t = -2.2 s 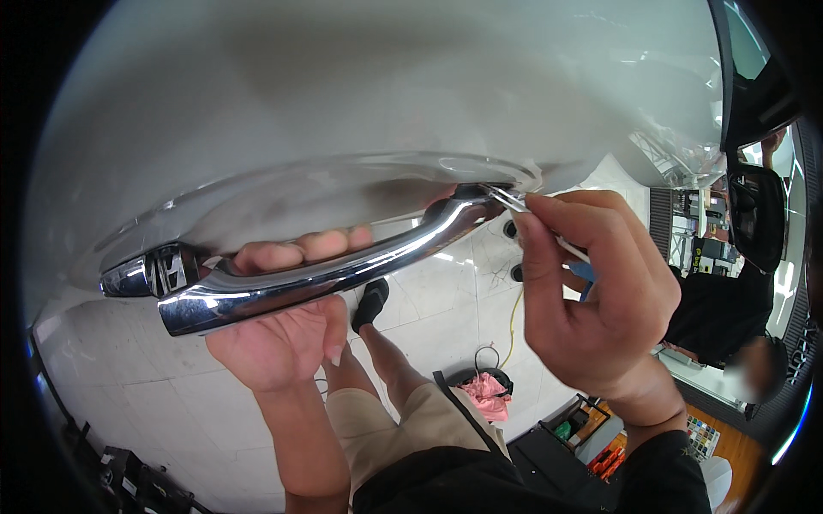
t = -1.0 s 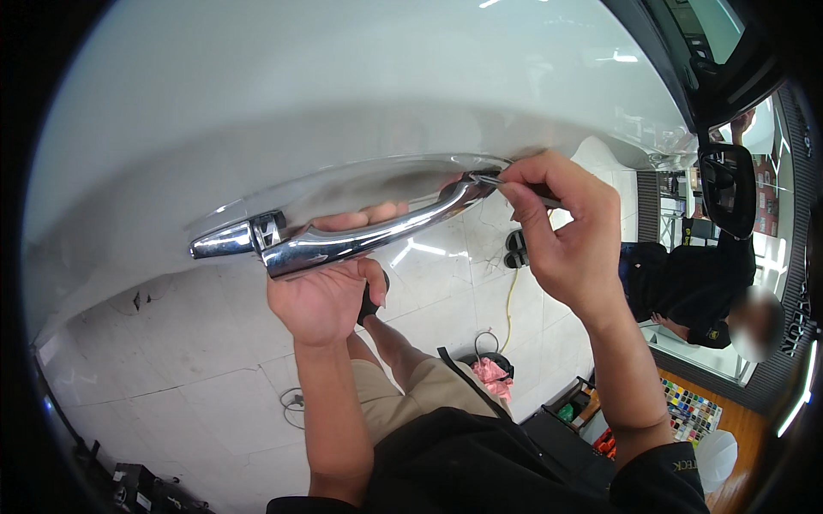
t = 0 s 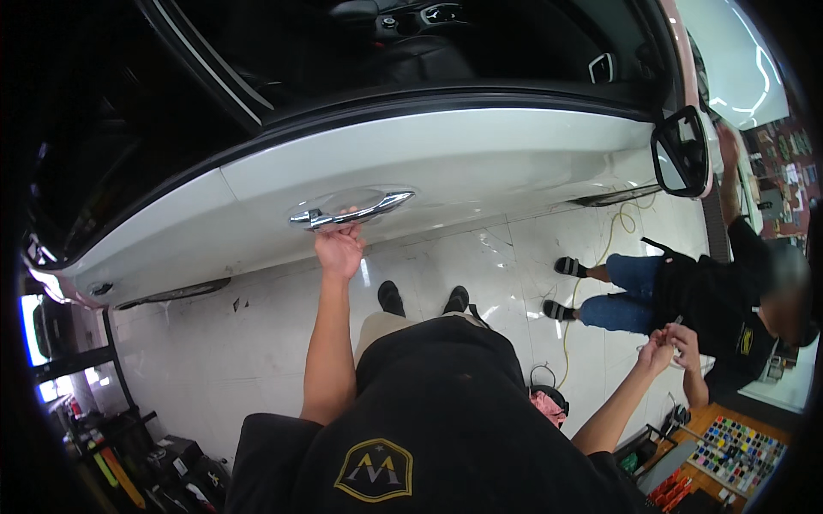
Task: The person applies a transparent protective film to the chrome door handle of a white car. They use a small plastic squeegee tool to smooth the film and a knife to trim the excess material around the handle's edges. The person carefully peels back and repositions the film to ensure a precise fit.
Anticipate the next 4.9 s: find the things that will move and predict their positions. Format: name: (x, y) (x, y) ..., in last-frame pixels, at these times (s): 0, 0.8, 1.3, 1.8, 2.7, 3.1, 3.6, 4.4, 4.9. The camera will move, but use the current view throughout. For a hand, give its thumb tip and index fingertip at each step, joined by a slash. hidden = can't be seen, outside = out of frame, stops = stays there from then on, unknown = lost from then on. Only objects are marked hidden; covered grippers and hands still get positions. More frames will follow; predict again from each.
chrome door handle: (363, 213) (367, 223) (379, 227) (374, 234) (361, 235) (362, 238) (368, 237) (356, 228) (355, 224)
white car door: (418, 161) (410, 174) (430, 168) (427, 165) (419, 152) (406, 161) (393, 177) (385, 162) (385, 162)
left hand: (323, 219)/(340, 213) (332, 226)/(346, 221) (341, 226)/(370, 220) (336, 230)/(373, 226) (324, 228)/(364, 220) (324, 230)/(369, 225) (328, 240)/(363, 232) (313, 270)/(323, 282) (355, 196)/(343, 215)
right hand: (673, 331)/(674, 327) (482, 232)/(478, 225) (409, 195)/(416, 196) (398, 201)/(414, 200) (400, 198)/(410, 203) (400, 202)/(407, 206) (411, 214)/(381, 215) (409, 214)/(369, 211) (399, 221)/(373, 209)

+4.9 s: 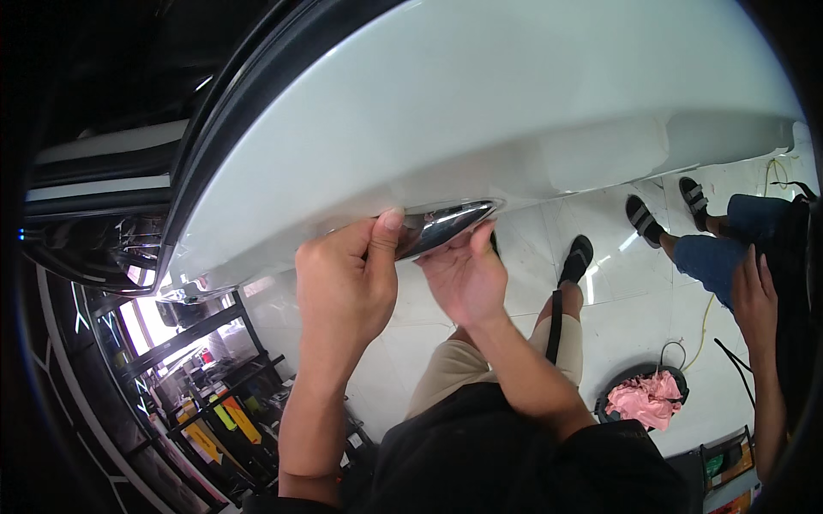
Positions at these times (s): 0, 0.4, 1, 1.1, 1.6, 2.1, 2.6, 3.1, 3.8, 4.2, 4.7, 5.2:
chrome door handle: (418, 240) (415, 241) (443, 223) (445, 229) (445, 229) (443, 224) (443, 224) (428, 237) (414, 253) (435, 259) (467, 258) (460, 258)
left hand: (394, 211)/(389, 239) (391, 210)/(392, 232) (427, 217)/(421, 216) (425, 227)/(418, 230) (419, 238)/(407, 239) (426, 230)/(417, 232) (421, 233)/(414, 229) (408, 242)/(403, 239) (373, 282)/(388, 270) (395, 248)/(405, 235) (398, 270)/(419, 241) (408, 266)/(426, 237)
right hand: (497, 220)/(445, 211) (491, 217)/(417, 209) (505, 206)/(431, 203) (506, 210)/(427, 202) (468, 219)/(409, 218) (496, 210)/(425, 206) (504, 212)/(422, 208) (490, 214)/(415, 211) (486, 210)/(408, 240) (492, 220)/(418, 239) (481, 225)/(455, 220) (432, 262)/(448, 236)

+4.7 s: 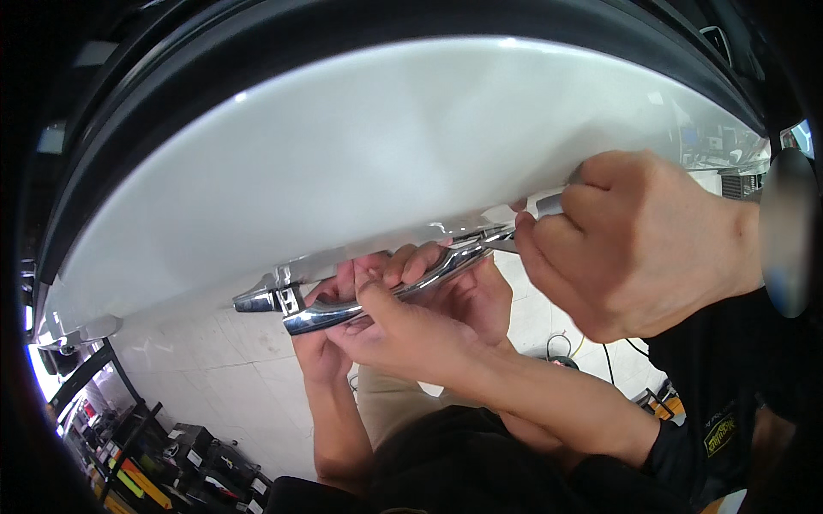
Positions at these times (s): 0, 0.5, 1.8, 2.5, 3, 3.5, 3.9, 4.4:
chrome door handle: (405, 289) (401, 290) (414, 294) (412, 293) (410, 296) (408, 293) (394, 275) (403, 272)
left hand: (323, 310)/(338, 272) (336, 304)/(350, 267) (345, 308)/(353, 274) (345, 310)/(354, 272) (345, 313)/(353, 276) (348, 311)/(352, 272) (356, 292)/(360, 254) (358, 292)/(365, 253)
right hand: (415, 252)/(397, 248) (366, 298)/(388, 267) (418, 254)/(397, 244) (385, 292)/(378, 266) (378, 308)/(382, 276) (366, 318)/(379, 281) (357, 313)/(380, 274) (362, 311)/(392, 257)

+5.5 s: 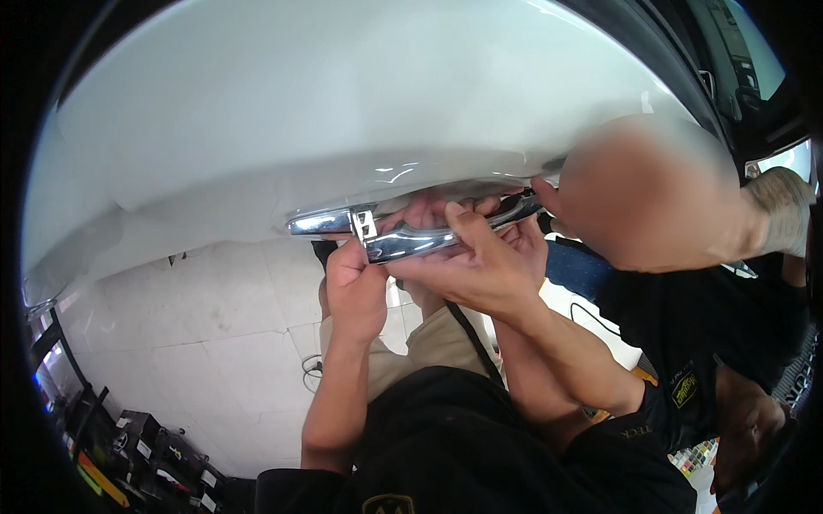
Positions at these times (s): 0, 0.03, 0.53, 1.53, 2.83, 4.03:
chrome door handle: (444, 238) (445, 237) (429, 242) (431, 237) (428, 200) (428, 207)
left hand: (389, 260)/(399, 215) (389, 259)/(398, 215) (369, 250)/(393, 206) (351, 244)/(405, 219) (349, 214)/(393, 186) (353, 219)/(398, 195)
right hand: (392, 267)/(424, 219) (392, 266)/(420, 222) (414, 266)/(423, 214) (412, 242)/(452, 215) (516, 207)/(536, 182) (569, 181)/(573, 157)

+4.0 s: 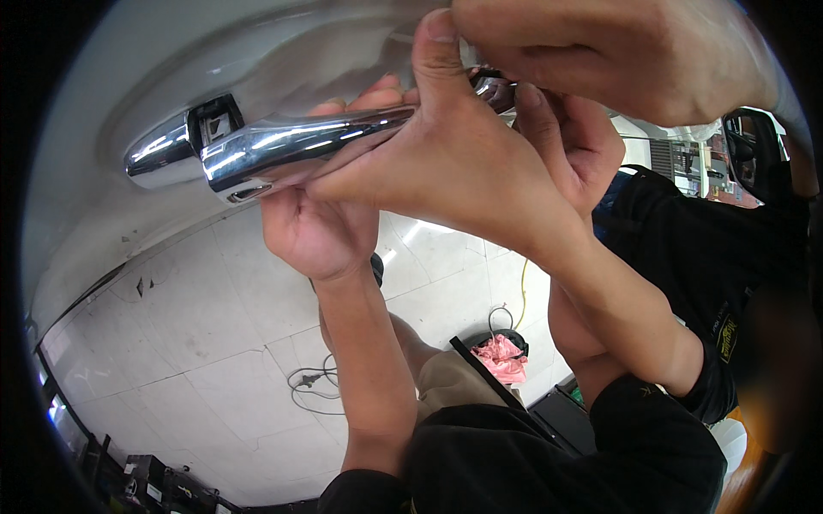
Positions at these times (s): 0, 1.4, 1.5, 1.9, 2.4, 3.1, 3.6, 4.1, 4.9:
left hand: (256, 169)/(298, 106) (257, 165)/(292, 100) (261, 166)/(295, 102) (259, 166)/(295, 102) (243, 164)/(283, 93) (240, 161)/(283, 95) (239, 164)/(278, 97) (243, 161)/(286, 94) (252, 167)/(301, 107)
right hand: (554, 73)/(551, 46) (520, 105)/(497, 72) (523, 106)/(498, 73) (518, 103)/(493, 69) (516, 99)/(499, 68) (522, 103)/(497, 67) (526, 104)/(506, 69) (500, 109)/(481, 80) (392, 143)/(393, 122)

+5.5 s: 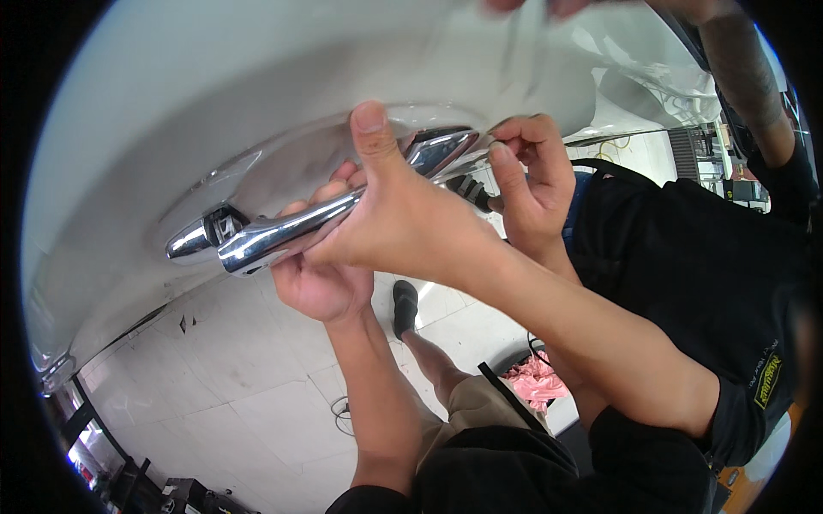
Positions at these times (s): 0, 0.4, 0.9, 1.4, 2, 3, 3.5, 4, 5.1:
chrome door handle: (341, 208) (340, 217) (335, 214) (334, 204) (333, 192) (337, 185) stops
left hand: (260, 245)/(284, 204) (258, 250)/(290, 209) (268, 247)/(294, 203) (269, 235)/(299, 194) (252, 237)/(287, 184) (256, 227)/(283, 168) stops
right hand: (360, 210)/(375, 189) (499, 153)/(514, 104) (456, 152)/(444, 122) (490, 158)/(507, 125) (484, 152)/(505, 126) (394, 199)/(402, 174) (462, 134)/(460, 113) (504, 108)/(493, 87) (432, 176)/(421, 154)

